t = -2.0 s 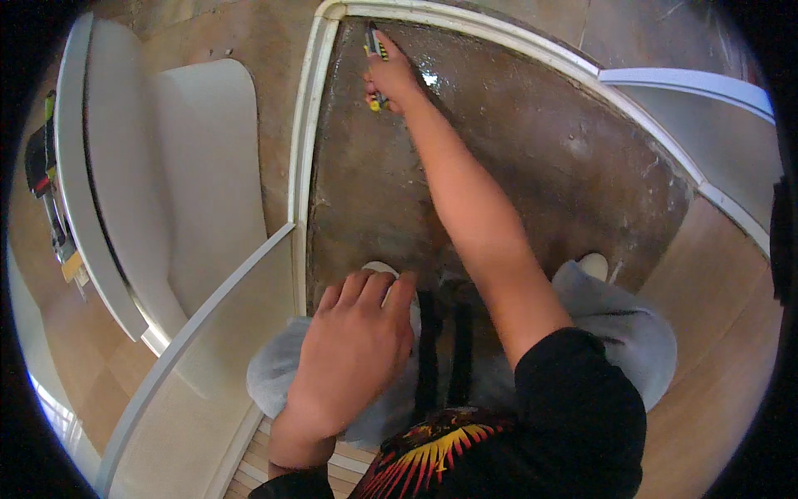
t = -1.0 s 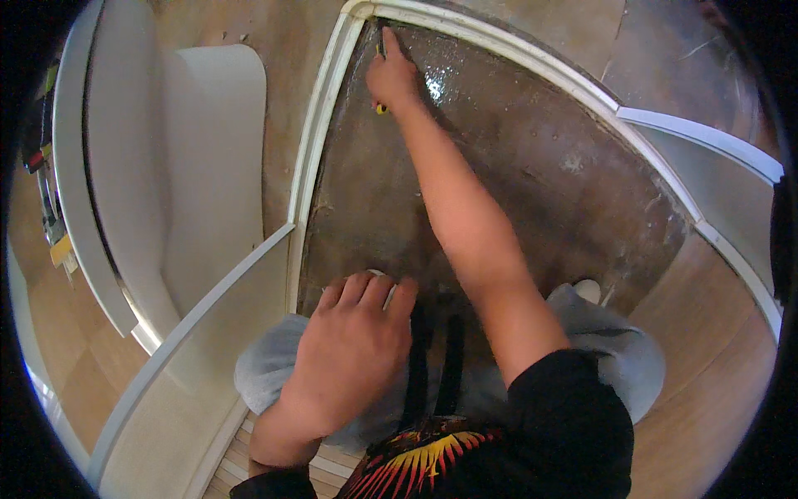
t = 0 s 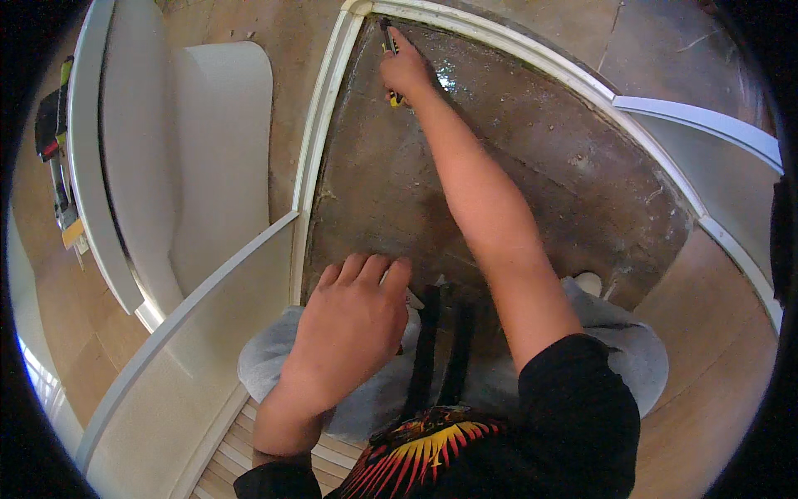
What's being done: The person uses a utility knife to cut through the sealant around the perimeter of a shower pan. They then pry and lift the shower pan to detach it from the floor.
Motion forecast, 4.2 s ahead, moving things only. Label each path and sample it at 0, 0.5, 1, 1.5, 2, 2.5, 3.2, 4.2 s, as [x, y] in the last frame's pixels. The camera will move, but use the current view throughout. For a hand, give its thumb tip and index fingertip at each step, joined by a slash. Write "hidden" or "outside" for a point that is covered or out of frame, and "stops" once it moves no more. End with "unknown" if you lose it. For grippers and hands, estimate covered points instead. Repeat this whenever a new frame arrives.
yellow and black utility knife: [391, 62] [388, 66] [378, 68] [381, 64] [361, 120] [421, 87] [603, 160] [634, 204]
left hand: [392, 296]/[402, 264] [398, 289]/[409, 256] [392, 281]/[402, 252] [397, 283]/[407, 252] [403, 281]/[408, 256] [416, 280]/[419, 255] [433, 337]/[433, 310] [466, 151]/[462, 134]
right hand: [381, 58]/[387, 33] [379, 63]/[384, 36] [376, 62]/[383, 35] [373, 60]/[378, 32] [355, 113]/[359, 83] [410, 90]/[392, 65] [606, 177]/[593, 140] [634, 206]/[645, 186]

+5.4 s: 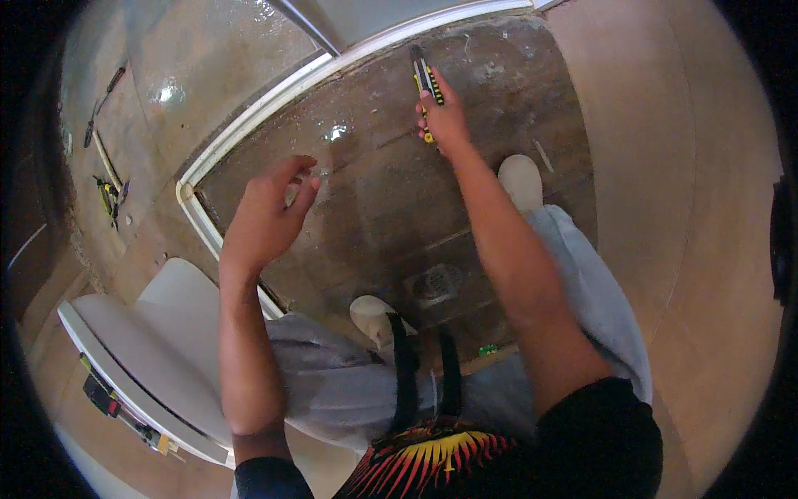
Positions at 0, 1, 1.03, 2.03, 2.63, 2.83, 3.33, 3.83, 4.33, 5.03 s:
yellow and black utility knife: [425, 92] [403, 103] [398, 103] [368, 114] [423, 80] [396, 85] [363, 104] [425, 101] [403, 95] [425, 94]
left hand: [313, 178]/[307, 157] outside/[246, 9] outside/[246, 9] outside outside outside outside outside outside outside
right hand: [417, 94]/[428, 69] [397, 107]/[410, 79] [389, 107]/[404, 79] [361, 104]/[382, 81] [415, 73]/[439, 57] [390, 76]/[423, 55] [352, 102]/[379, 76] [406, 96]/[423, 69] [398, 91]/[416, 62] [421, 89]/[435, 61]

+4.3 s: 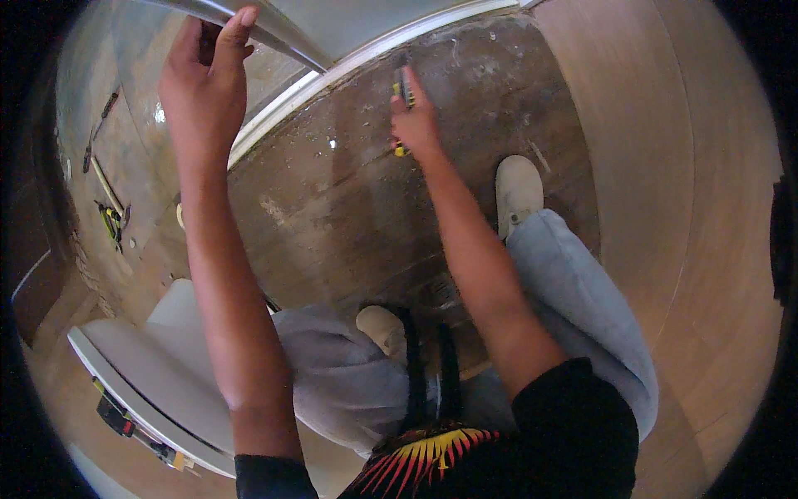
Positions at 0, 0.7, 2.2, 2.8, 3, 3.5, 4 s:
yellow and black utility knife: [403, 102] [425, 100] [407, 109] [329, 131] [321, 141] [362, 134] [357, 138]
left hand: [242, 9]/[237, 16] [251, 7]/[244, 10] [246, 6]/[241, 14] outside outside outside outside
right hand: [397, 98]/[414, 68] [420, 95]/[433, 66] [397, 105]/[410, 76] [336, 146]/[321, 121] [331, 146]/[307, 128] [358, 136]/[366, 111] [353, 139]/[357, 111]

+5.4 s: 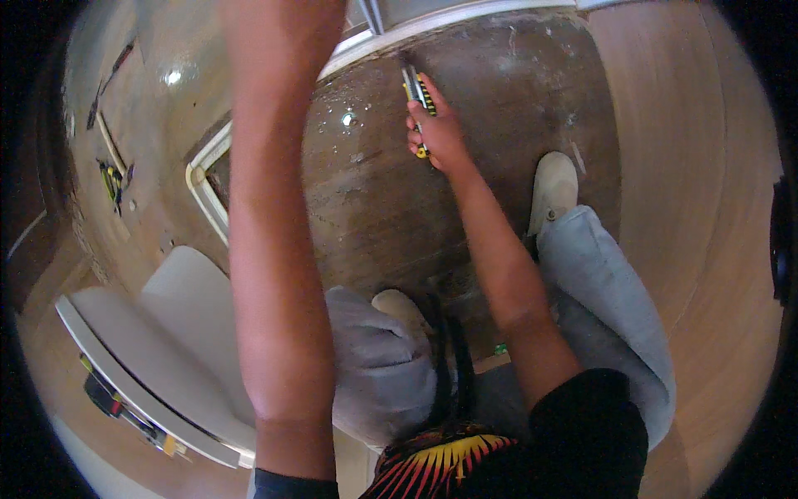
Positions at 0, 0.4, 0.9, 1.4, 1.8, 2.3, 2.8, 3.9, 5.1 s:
yellow and black utility knife: [419, 102] [427, 104] [423, 89] [408, 90] [412, 90] [383, 88] [418, 90] [406, 93] [410, 94]
right hand: [406, 103]/[417, 76] [411, 99]/[426, 75] [413, 89]/[422, 65] [396, 88]/[412, 66] [405, 76]/[415, 58] [379, 85]/[399, 69] [411, 75]/[415, 62] [401, 87]/[412, 70] [397, 81]/[411, 94]

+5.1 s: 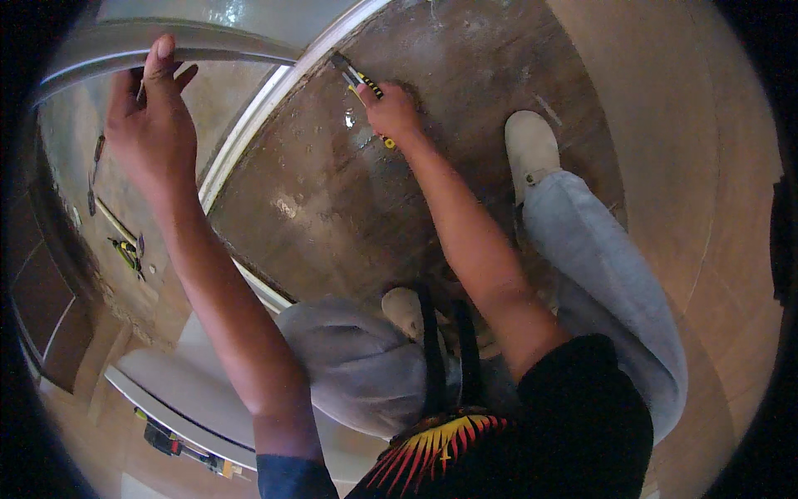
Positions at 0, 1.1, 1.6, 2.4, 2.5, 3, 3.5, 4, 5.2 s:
yellow and black utility knife: [367, 97] [373, 100] [363, 105] [385, 130] [396, 106] [530, 20] [533, 5] outside outside
left hand: [160, 38]/[164, 41] [185, 16]/[189, 26] [172, 31]/[176, 36] [191, 13]/[192, 23] [187, 21]/[187, 35] [190, 30]/[190, 40] [157, 62]/[164, 62] stops
right hand: [348, 89]/[369, 96] [369, 89]/[381, 100] [357, 92]/[370, 107] [384, 134]/[390, 127] [388, 110]/[388, 88] [517, 15]/outside [526, 1]/[525, 0] outside outside

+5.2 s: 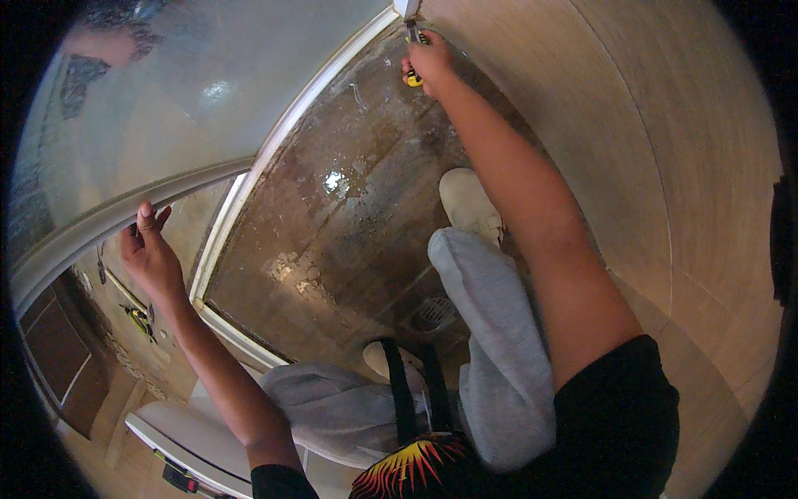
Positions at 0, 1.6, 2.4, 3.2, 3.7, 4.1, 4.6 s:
yellow and black utility knife: [416, 55] [418, 59] [425, 59] [432, 37] [439, 49] [440, 36] [425, 34]
left hand: [141, 205]/[144, 197] [145, 206]/[146, 198] [147, 244]/[152, 242] [142, 237]/[153, 236] stops
right hand: [406, 49]/[420, 32] [407, 59]/[414, 38] [424, 65]/[429, 63] [445, 62]/[429, 33] [438, 53]/[423, 24] [451, 54]/[427, 24] [446, 57]/[423, 26]

